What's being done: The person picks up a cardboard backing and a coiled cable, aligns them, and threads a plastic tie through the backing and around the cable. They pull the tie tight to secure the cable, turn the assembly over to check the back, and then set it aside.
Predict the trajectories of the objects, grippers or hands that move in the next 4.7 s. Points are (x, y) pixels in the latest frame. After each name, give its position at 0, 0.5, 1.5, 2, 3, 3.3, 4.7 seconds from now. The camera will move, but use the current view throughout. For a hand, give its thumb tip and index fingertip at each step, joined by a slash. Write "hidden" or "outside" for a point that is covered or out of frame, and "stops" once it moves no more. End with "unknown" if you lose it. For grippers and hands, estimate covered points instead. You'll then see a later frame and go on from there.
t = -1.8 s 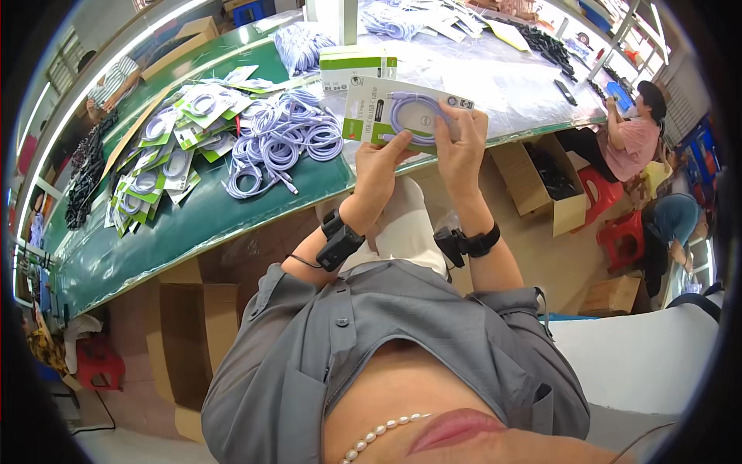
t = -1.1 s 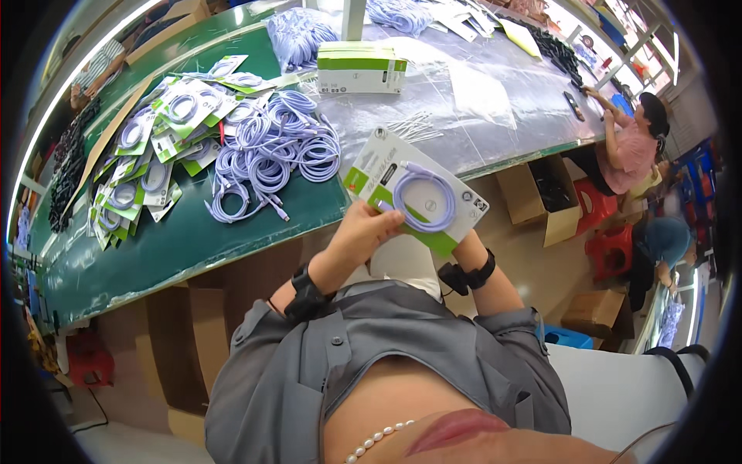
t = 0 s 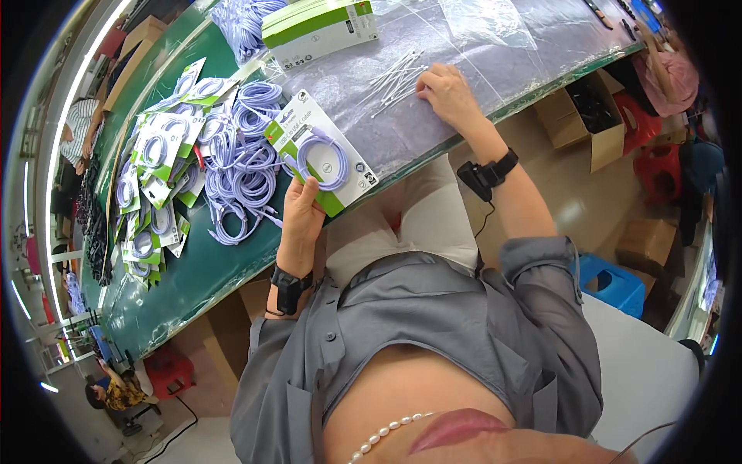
green and white backing card with coiled purple cable: (329, 127) (319, 154) (344, 91) (344, 92) (350, 86) (364, 80) (495, 184)
white plastic zip tie: hidden (392, 75) (379, 119) (380, 117) (413, 117) (407, 161) (412, 143)
right hand: (424, 90)/(424, 85) (401, 71)/(402, 68) (404, 122)/(406, 120) (403, 121)/(406, 117) (442, 115)/(437, 102) (420, 148)/(414, 141) (438, 158)/(426, 141)

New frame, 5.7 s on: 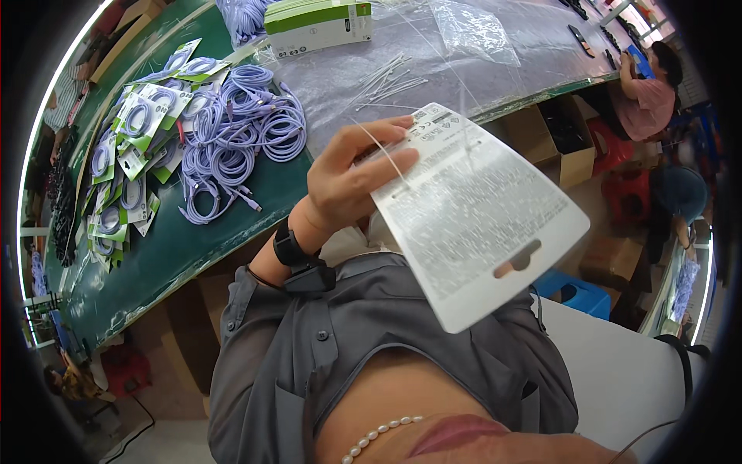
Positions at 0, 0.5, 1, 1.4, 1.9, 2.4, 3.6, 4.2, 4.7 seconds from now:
green and white backing card with coiled purple cable: (475, 211) (475, 221) (479, 225) (474, 213) (383, 76) (385, 82) (415, 93) (397, 97) (393, 97)
white plastic zip tie: (384, 153) (391, 172) (395, 174) (401, 159) (427, 140) (409, 142) (405, 143) (408, 157) (412, 157)
left hand: (414, 181)/(416, 154) (419, 187)/(426, 170) (416, 187)/(426, 171) (412, 179)/(422, 162) (395, 138)/(385, 112) (388, 141)/(374, 110) (392, 150)/(384, 129) (387, 148)/(386, 120) (389, 155)/(387, 122)
right hand: (429, 166)/(425, 145) (430, 172)/(426, 154) (431, 182)/(423, 168) (422, 200)/(415, 191) (440, 146)/(447, 135) (422, 149)/(425, 140) (420, 152)/(421, 144) (428, 145)/(429, 117) (414, 154)/(414, 127)

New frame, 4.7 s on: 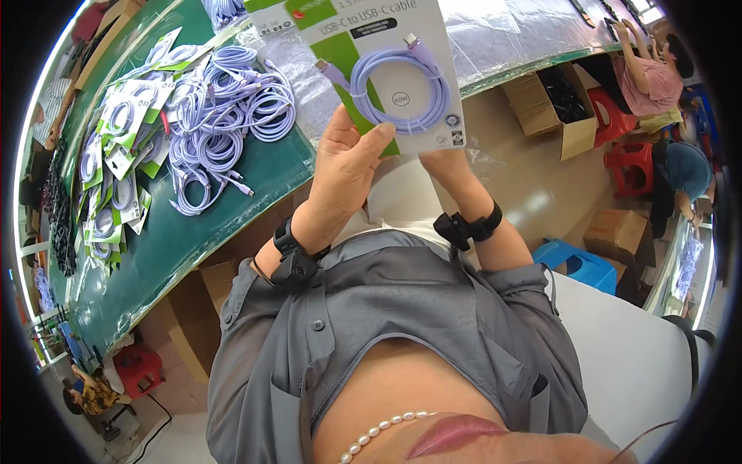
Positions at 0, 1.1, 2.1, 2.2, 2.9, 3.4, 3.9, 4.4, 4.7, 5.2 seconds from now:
green and white backing card with coiled purple cable: (385, 67) (396, 89) (383, 70) (380, 67) (199, 42) stops
white plastic zip tie: (409, 126) (397, 139) hidden hidden hidden hidden hidden hidden hidden hidden
empty green and white backing card: hidden hidden hidden hidden hidden (310, 3) outside outside outside (334, 12)
left hand: (384, 125)/(379, 90) (385, 131)/(383, 106) (372, 94)/(366, 71) (368, 92)/(362, 70) (157, 70)/(170, 60) (278, 7)/outside outside outside outside (311, 10)/(308, 6)
right hand: (411, 124)/(409, 94) (422, 86)/(415, 78) (408, 49)/(391, 50) (405, 45)/(388, 47) (387, 75)/(390, 66) (399, 87)/(402, 81) (410, 79)/(407, 75) (368, 23)/(366, 20) (362, 9)/(365, 7) (367, 25)/(363, 29)

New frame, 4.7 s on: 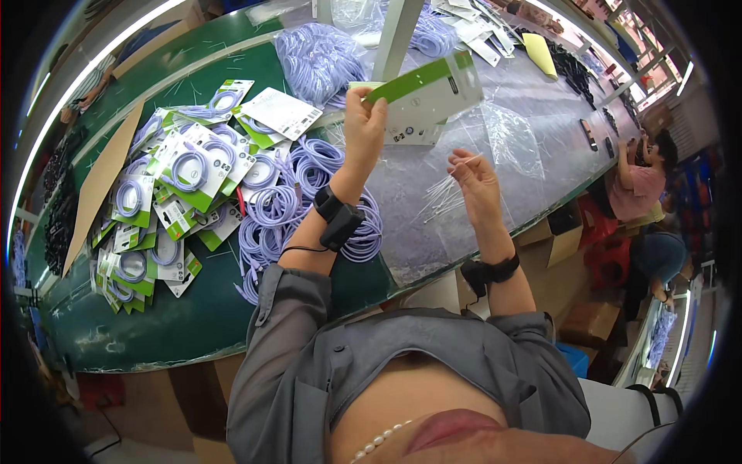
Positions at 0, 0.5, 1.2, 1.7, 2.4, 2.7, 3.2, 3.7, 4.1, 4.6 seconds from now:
empty green and white backing card: (424, 93) (431, 157) (444, 194) stops
white plastic zip tie: (466, 161) (455, 173) (435, 215) (426, 217) (416, 220) (416, 207) hidden hidden hidden (456, 231)
coiled purple USB cable: (359, 235) (359, 235) (359, 235) (377, 229) (398, 249) (395, 238) (427, 238) (428, 222) (427, 200) (430, 212)
left hand: (384, 102)/(376, 92) (401, 136)/(397, 127) (363, 227)/(367, 209) (335, 242)/(336, 237) (356, 224)/(372, 227) (374, 238)/(375, 233) (417, 240)/(414, 235) (408, 226)/(413, 224) (401, 206)/(409, 200) (407, 214)/(416, 208)
right hand: (457, 166)/(459, 164) (451, 175)/(446, 176) (429, 218)/(424, 219) (397, 228)/(397, 214) (416, 237)/(407, 235) (407, 224)/(399, 216) (422, 226)/(420, 208) (441, 184)/(442, 179) (415, 236)/(410, 228) (434, 245)/(435, 243)

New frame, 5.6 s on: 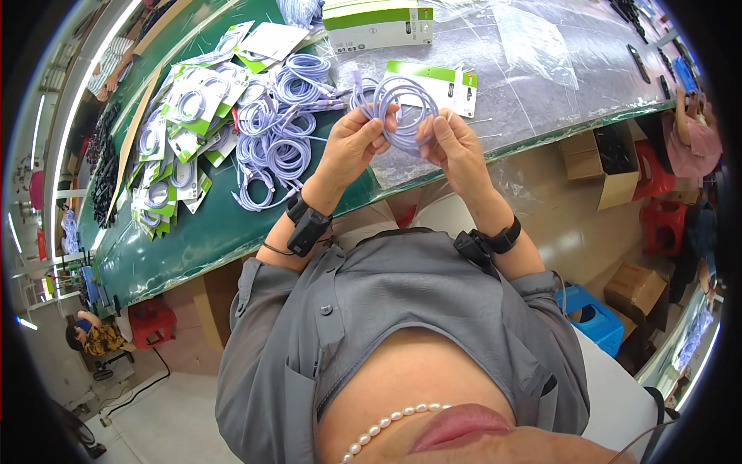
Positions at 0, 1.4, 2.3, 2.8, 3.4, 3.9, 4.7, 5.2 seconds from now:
white plastic zip tie: (449, 118) hidden hidden hidden (431, 109) hidden hidden hidden
coiled purple USB cable: (405, 113) (405, 129) (414, 145) (415, 152) (417, 169) (414, 165) (400, 135) (401, 107)
left hand: (376, 118)/(394, 108) (372, 127)/(389, 124) (383, 136)/(400, 139) (385, 140)/(405, 141) (392, 152)/(410, 158) (389, 146)/(407, 152) (379, 113)/(391, 113) (379, 112)/(392, 105)
right hand: (440, 116)/(427, 130) (453, 109)/(435, 108) (432, 122)/(419, 136) (439, 125)/(417, 123) (415, 116)/(416, 138) (423, 107)/(418, 96) (408, 133)/(409, 119) (419, 99)/(415, 118)

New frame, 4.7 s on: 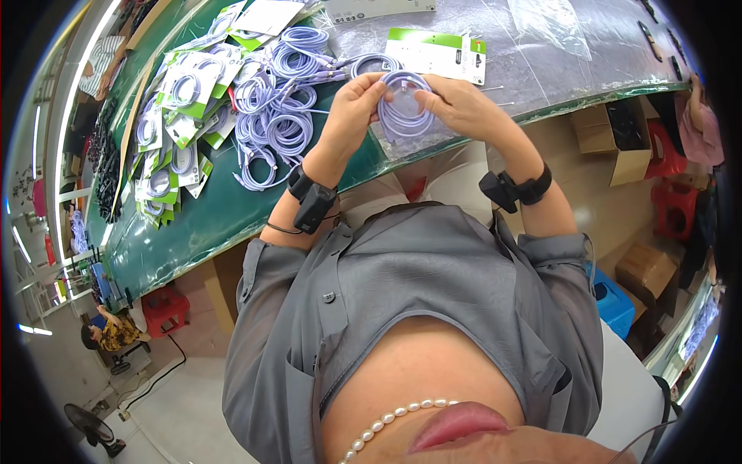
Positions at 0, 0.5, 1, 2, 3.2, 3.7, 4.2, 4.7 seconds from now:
white plastic zip tie: hidden hidden hidden (422, 75) (447, 67) (454, 82) (466, 87) (447, 123)
coiled purple USB cable: (406, 103) (406, 73) (421, 93) (425, 102) (427, 116) (424, 121) (419, 115) (413, 113)
left hand: (382, 81)/(395, 81) (382, 80)/(396, 72) (400, 96)/(390, 63) (408, 100)/(384, 49) (415, 110)/(406, 61) (417, 114)/(409, 73) (419, 117)/(399, 74) (412, 118)/(400, 78)
right hand: (414, 100)/(415, 86) (425, 65)/(422, 86) (427, 79)/(430, 53) (412, 83)/(413, 80) (427, 85)/(423, 88) (420, 88)/(423, 87) (430, 108)/(431, 100) (428, 107)/(431, 105)

